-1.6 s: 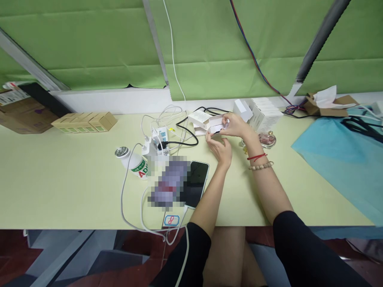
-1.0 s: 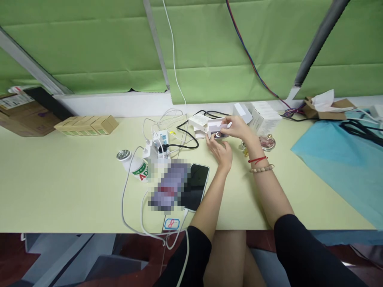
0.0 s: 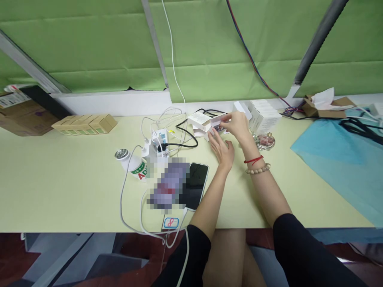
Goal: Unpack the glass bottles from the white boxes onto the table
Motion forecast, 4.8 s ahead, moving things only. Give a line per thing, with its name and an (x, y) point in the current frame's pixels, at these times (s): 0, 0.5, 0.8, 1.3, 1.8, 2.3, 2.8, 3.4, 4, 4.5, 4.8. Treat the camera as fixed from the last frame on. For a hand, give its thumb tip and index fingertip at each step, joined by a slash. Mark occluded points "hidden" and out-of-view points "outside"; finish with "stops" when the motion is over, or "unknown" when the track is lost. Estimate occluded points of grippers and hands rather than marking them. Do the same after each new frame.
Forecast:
white printed carton: (218, 128) (218, 126) (219, 127) (220, 129) (221, 130) (221, 129) (221, 130) (221, 129) (221, 129) (227, 133) (229, 133)
left hand: (226, 142)/(213, 128) (227, 141)/(212, 129) (227, 140)/(214, 127) (224, 136)/(216, 130) (222, 139)/(215, 131) (223, 140)/(214, 130) (227, 137)/(212, 128) (228, 142)/(221, 128) (227, 138)/(223, 127) (231, 138)/(221, 131) (230, 140)/(226, 132)
right hand: (222, 125)/(222, 124) (215, 131)/(220, 135) (218, 132)/(224, 135) (230, 118)/(237, 121) (263, 135)/(270, 138) (262, 145)/(263, 148) (225, 132)/(224, 135) (225, 136)/(226, 136) (229, 135)/(227, 135) (230, 135)/(231, 131) (230, 134)/(233, 131)

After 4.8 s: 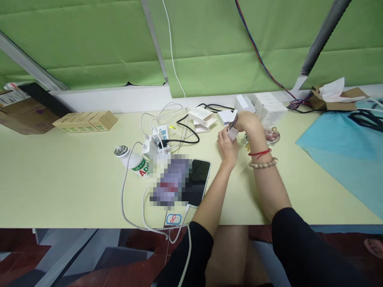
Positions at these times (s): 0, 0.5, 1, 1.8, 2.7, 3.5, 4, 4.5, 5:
white printed carton: (231, 128) (228, 128) (224, 128) (223, 126) (223, 127) (223, 124) (224, 124) (219, 125) (219, 124)
clear glass bottle: hidden hidden hidden (230, 124) (232, 121) (291, 123) (274, 133) (276, 132) (280, 132)
left hand: (233, 135)/(228, 127) (227, 138)/(228, 129) (225, 136)/(222, 126) (221, 137)/(219, 123) (221, 136)/(216, 126) (221, 135)/(215, 126) (221, 135)/(216, 127) (222, 132)/(213, 128) (223, 130)/(213, 128)
right hand: (232, 129)/(235, 126) (233, 131)/(232, 131) (224, 130)/(224, 128) (231, 121)/(234, 124) (236, 114)/(236, 117) (295, 117)/(298, 117) (280, 126)/(284, 126) (277, 130)/(284, 129) (249, 145)/(246, 145)

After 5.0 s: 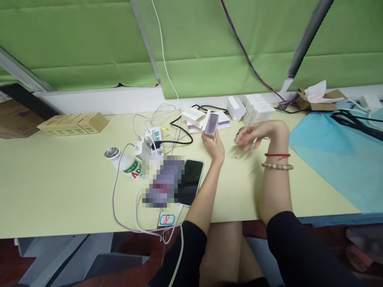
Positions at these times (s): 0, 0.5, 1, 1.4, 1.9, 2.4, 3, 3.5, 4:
white printed carton: (211, 125) (209, 125) (214, 125) (214, 124) (221, 130) (221, 134) (224, 135) stops
white cardboard insert: (212, 124) (209, 124) (214, 124) (214, 122) (220, 127) (218, 126) (225, 116) (236, 107) (219, 114)
left hand: (215, 131)/(206, 129) (214, 131)/(205, 129) (216, 132)/(209, 128) (220, 130)/(209, 127) (226, 132)/(216, 126) (219, 132)/(213, 126) (222, 131)/(215, 127) (215, 131)/(213, 132) (214, 131)/(215, 131)
right hand: (240, 145)/(237, 145) (227, 157)/(232, 157) unknown

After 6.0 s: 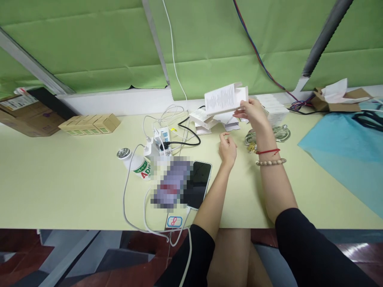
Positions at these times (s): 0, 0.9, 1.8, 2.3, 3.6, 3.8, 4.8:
white printed carton: (225, 100) (206, 115) (201, 114) stops
white printed carton: hidden hidden hidden (276, 114) (224, 116) (215, 129) (210, 141)
left hand: (229, 139)/(230, 134) (231, 140)/(227, 135) (231, 141)/(235, 140) (232, 142)/(236, 141) (234, 142)/(238, 142) (240, 144)/(242, 146) (241, 145)/(244, 147)
right hand: (238, 104)/(236, 102) (211, 118)/(208, 126) (257, 101)/(255, 96) unknown

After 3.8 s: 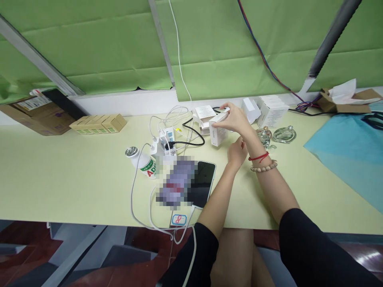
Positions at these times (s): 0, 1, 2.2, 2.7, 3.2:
white printed carton: (219, 128) (215, 140) stops
right hand: (214, 124)/(221, 111) (212, 140)/(224, 138) (217, 135)/(217, 133) (219, 139)/(215, 129) (219, 135)/(213, 127)

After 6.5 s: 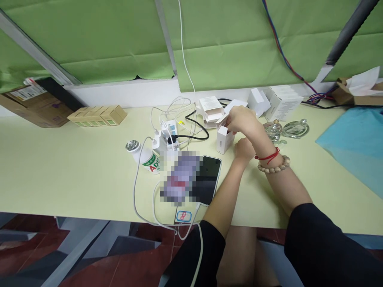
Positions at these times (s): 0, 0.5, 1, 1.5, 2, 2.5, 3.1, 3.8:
white printed carton: (226, 137) (227, 135) (226, 134) (226, 133) (226, 131) (224, 127) (218, 123) (218, 123)
clear glass bottle with gold neck: hidden hidden hidden (234, 118) (233, 113) (236, 103) (238, 117) (238, 130)
right hand: (229, 131)/(228, 125) (228, 125)/(228, 120) (224, 121)/(229, 117) (228, 112)/(233, 111) (234, 100)/(234, 91) (233, 94)/(235, 79) (238, 101)/(237, 92) (234, 118)/(234, 113)

